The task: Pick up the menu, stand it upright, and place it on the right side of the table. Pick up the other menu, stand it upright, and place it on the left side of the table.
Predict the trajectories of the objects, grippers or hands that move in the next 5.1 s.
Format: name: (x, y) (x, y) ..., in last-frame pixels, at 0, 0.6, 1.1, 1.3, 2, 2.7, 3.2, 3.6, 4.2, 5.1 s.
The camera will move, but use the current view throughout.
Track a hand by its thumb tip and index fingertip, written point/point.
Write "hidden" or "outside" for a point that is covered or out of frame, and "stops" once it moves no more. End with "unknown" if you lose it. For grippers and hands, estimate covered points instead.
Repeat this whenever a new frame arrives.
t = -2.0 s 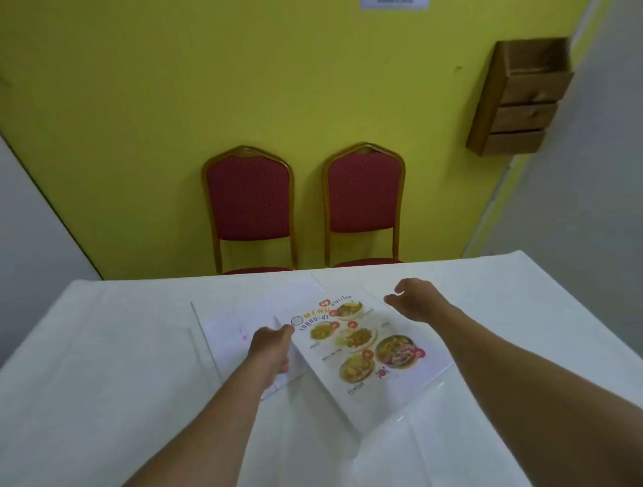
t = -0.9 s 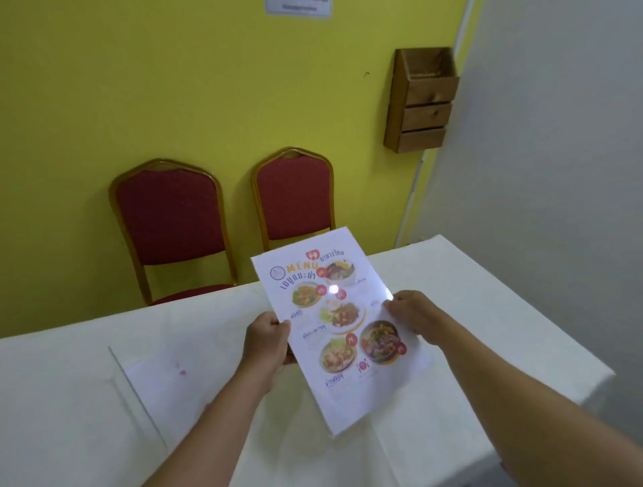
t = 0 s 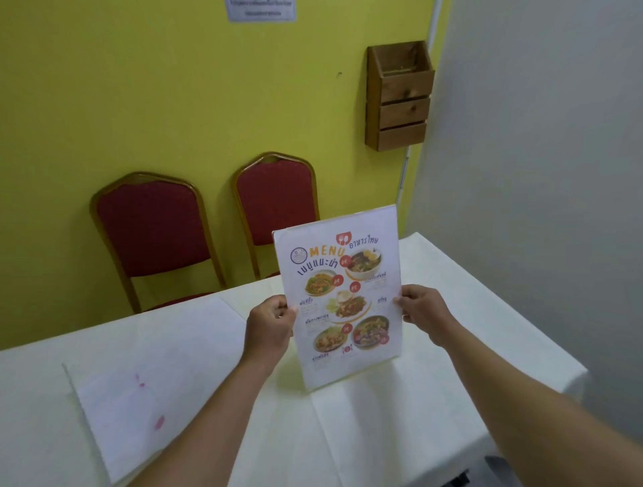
Chinese food menu in acrylic stand: (166, 380) (166, 380) (166, 380) (166, 380) (168, 369) (170, 367) (157, 378) (106, 387) (90, 373) (159, 363)
left hand: (297, 308)/(301, 310) (298, 315)/(299, 321) (221, 382)/(205, 372) (192, 393)/(176, 383) (184, 404)/(141, 392) (194, 430)/(138, 395) (155, 445)/(123, 417) (74, 481)/(91, 437) (29, 469)/(57, 441) (123, 434)/(129, 414)
right hand: (396, 303)/(388, 303) (400, 309)/(392, 309) (353, 405)/(368, 409) (277, 439)/(292, 438) (225, 347)/(243, 332) (233, 319)/(251, 327) (221, 317)/(233, 326) (165, 305)/(168, 316) (183, 320)/(194, 320) (248, 357)/(246, 355)

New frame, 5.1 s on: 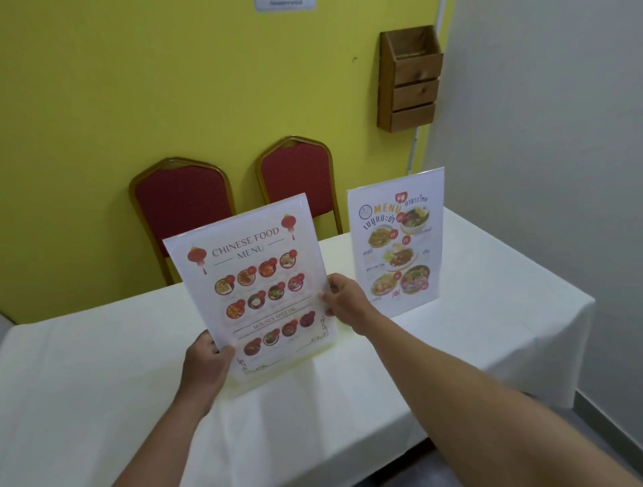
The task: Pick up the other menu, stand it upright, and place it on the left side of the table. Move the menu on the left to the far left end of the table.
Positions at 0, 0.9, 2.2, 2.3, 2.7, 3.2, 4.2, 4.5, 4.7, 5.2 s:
Chinese food menu in acrylic stand: (259, 291) (263, 301) (265, 302) (266, 301) (271, 300) (173, 286) (68, 285) (72, 287) (70, 289) (67, 291)
left hand: (235, 347)/(236, 334) (229, 356)/(228, 342) (211, 343)/(207, 331) (212, 341)/(219, 327) (207, 330)/(221, 335) (79, 336)/(97, 336) outside outside outside (4, 354)/(11, 371)
right hand: (321, 292)/(318, 292) (319, 317)/(325, 307) (327, 305)/(332, 285) (324, 302)/(326, 286) (318, 294)/(314, 296) (222, 280)/(215, 283) (100, 272)/(95, 276) (103, 276)/(102, 278) (100, 280)/(105, 278) (166, 305)/(177, 305)

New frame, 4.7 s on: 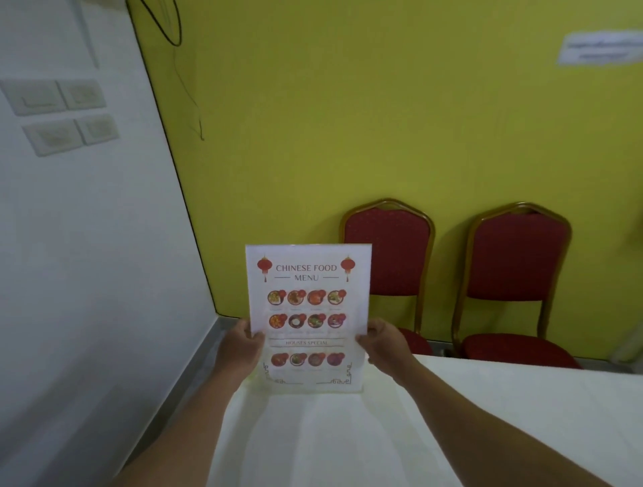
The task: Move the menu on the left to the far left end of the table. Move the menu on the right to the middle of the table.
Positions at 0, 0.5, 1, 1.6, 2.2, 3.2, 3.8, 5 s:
left hand: (262, 330)/(265, 329) (285, 402)/(282, 421) outside outside outside outside outside outside
right hand: (357, 338)/(356, 333) (445, 420)/(446, 418) outside outside outside outside outside outside

